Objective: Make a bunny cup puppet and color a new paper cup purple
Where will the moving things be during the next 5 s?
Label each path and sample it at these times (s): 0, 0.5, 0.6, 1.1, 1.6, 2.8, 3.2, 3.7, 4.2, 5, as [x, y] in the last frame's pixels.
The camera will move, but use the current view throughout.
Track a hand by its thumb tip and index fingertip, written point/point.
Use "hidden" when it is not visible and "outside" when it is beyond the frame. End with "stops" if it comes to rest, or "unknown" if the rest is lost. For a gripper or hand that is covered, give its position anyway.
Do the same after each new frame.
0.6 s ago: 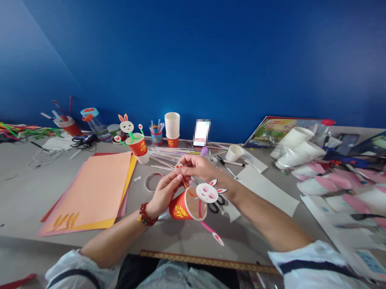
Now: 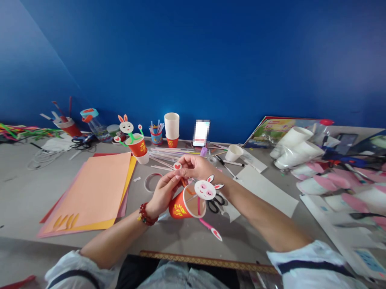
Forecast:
red cup bunny puppet with pink and orange straw arms: [185, 204] [184, 199] [184, 195] [193, 188] [197, 195] [197, 193] [196, 189] [191, 188] [192, 189] [184, 180]
left hand: [179, 176]/[182, 173] [174, 170]/[180, 171] [171, 168]/[176, 167] [178, 172]/[177, 171] [182, 176]/[185, 176] [184, 179]/[187, 166] [195, 194]/[195, 174] [192, 188]/[190, 172] [194, 192]/[192, 173] [185, 180]/[181, 167]
right hand: [174, 172]/[178, 169] [193, 171]/[188, 165] [199, 184]/[192, 168] [194, 196]/[193, 177] [201, 199]/[195, 187] [199, 196]/[193, 180] [197, 197]/[194, 177] [209, 185]/[209, 182] [209, 185]/[210, 186] [180, 204]/[183, 209]

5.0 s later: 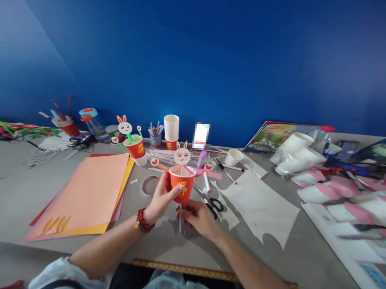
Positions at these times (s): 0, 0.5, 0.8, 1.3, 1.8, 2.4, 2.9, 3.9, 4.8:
red cup bunny puppet with pink and orange straw arms: [182, 185] [181, 184] [183, 185] [182, 184] [190, 195] [188, 196] [192, 200] [192, 204] [189, 196]
left hand: [182, 184]/[179, 170] [182, 185]/[177, 169] [183, 186]/[179, 171] [182, 185]/[179, 170] [190, 195]/[188, 176] [183, 186]/[186, 174] [179, 178]/[178, 175] [181, 179]/[186, 186] [179, 182]/[183, 173]
right hand: [177, 210]/[180, 215] [176, 210]/[179, 218] [177, 208]/[179, 215] [184, 202]/[185, 204] [209, 188]/[209, 188] [208, 190]/[204, 188] [211, 191]/[207, 192] [209, 190]/[204, 190] [205, 196]/[202, 195]

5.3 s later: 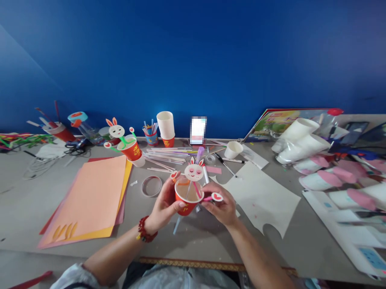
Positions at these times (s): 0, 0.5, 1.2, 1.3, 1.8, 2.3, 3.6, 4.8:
red cup bunny puppet with pink and orange straw arms: [188, 197] [192, 199] [192, 200] [192, 199] [191, 198] [191, 198] [191, 198] [116, 158]
left hand: [184, 203]/[178, 174] [185, 206]/[181, 176] [180, 192]/[183, 183] [182, 194]/[185, 183] [189, 205]/[186, 183] [188, 207]/[186, 186] [186, 206]/[185, 184] [116, 165]/[105, 152]
right hand: [201, 202]/[202, 191] [192, 212]/[199, 183] [198, 205]/[199, 180] [198, 203]/[199, 178] [194, 205]/[199, 179] [195, 205]/[199, 182] [202, 198]/[206, 184] [191, 195]/[189, 194]

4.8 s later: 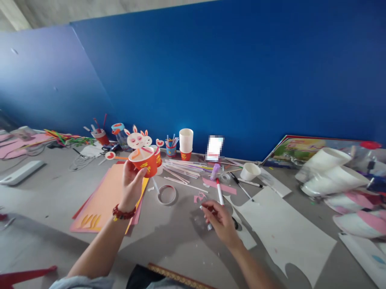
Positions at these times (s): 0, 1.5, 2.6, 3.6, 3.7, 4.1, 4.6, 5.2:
red cup bunny puppet with pink and orange straw arms: [147, 161] [194, 182] [192, 180] [195, 175] [193, 174] [192, 176] [199, 183] [200, 185]
black-handled scissors: hidden [226, 218] [226, 218] [221, 214] [224, 215] [220, 234] [213, 231] [212, 231]
left hand: [147, 166]/[140, 155] [193, 189]/[190, 174] [199, 203]/[200, 202] [195, 198]/[199, 196] [194, 197]/[197, 196] [194, 199]/[193, 200] [198, 208]/[197, 208] [199, 210]/[198, 211]
right hand: [204, 208]/[202, 207] [196, 217]/[199, 225] [197, 213]/[200, 220] [231, 221]/[235, 224] [233, 221]/[236, 221] [218, 247]/[227, 237] [220, 241]/[224, 232] [219, 242]/[223, 233]

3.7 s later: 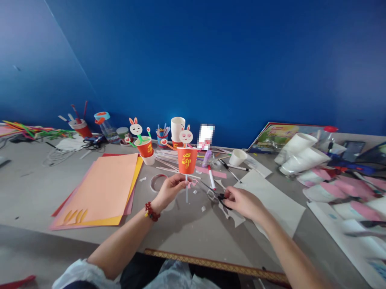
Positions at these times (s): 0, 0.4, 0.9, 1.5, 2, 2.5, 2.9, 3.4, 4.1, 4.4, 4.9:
red cup bunny puppet with pink and orange straw arms: [187, 160] [186, 161] [194, 168] [194, 169] [195, 169] [193, 168] [193, 168] [187, 163] [190, 165] [197, 170] [196, 178]
black-handled scissors: [217, 196] [214, 212] [208, 209] [207, 209] [207, 209] [205, 205] [206, 205] [209, 204] [202, 203] [207, 204] [207, 204]
left hand: [189, 181]/[191, 181] [189, 182]/[188, 185] [194, 191]/[192, 192] [194, 192]/[193, 194] [195, 192]/[193, 195] [193, 190]/[192, 192] [193, 190]/[192, 191] [190, 184]/[190, 186] [193, 185]/[193, 187] [196, 191]/[195, 192] [201, 198]/[203, 201]
right hand: [225, 201]/[228, 201] [212, 224]/[221, 215] [214, 219]/[217, 211] [213, 220]/[217, 211] [207, 220]/[216, 212] [206, 215]/[215, 207] [206, 215]/[215, 206] [212, 209]/[217, 207] [201, 203]/[202, 200] [194, 186]/[196, 186] [197, 193]/[197, 189]

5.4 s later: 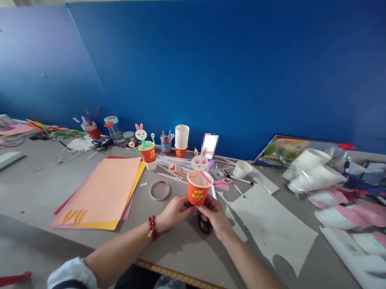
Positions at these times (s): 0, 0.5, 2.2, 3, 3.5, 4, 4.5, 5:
red cup bunny puppet with pink and orange straw arms: [198, 189] [204, 192] [129, 131] [145, 139] [145, 140] [144, 138] [142, 138] [146, 139]
left hand: [197, 208]/[201, 206] [197, 211]/[200, 207] [139, 138]/[125, 129] [149, 145]/[136, 133] [147, 146]/[139, 136] [146, 143]/[139, 137] [145, 145]/[138, 140] [147, 147]/[141, 140]
right hand: [196, 204]/[197, 202] [196, 205]/[200, 193] [188, 211]/[187, 207] [189, 213]/[187, 211] stops

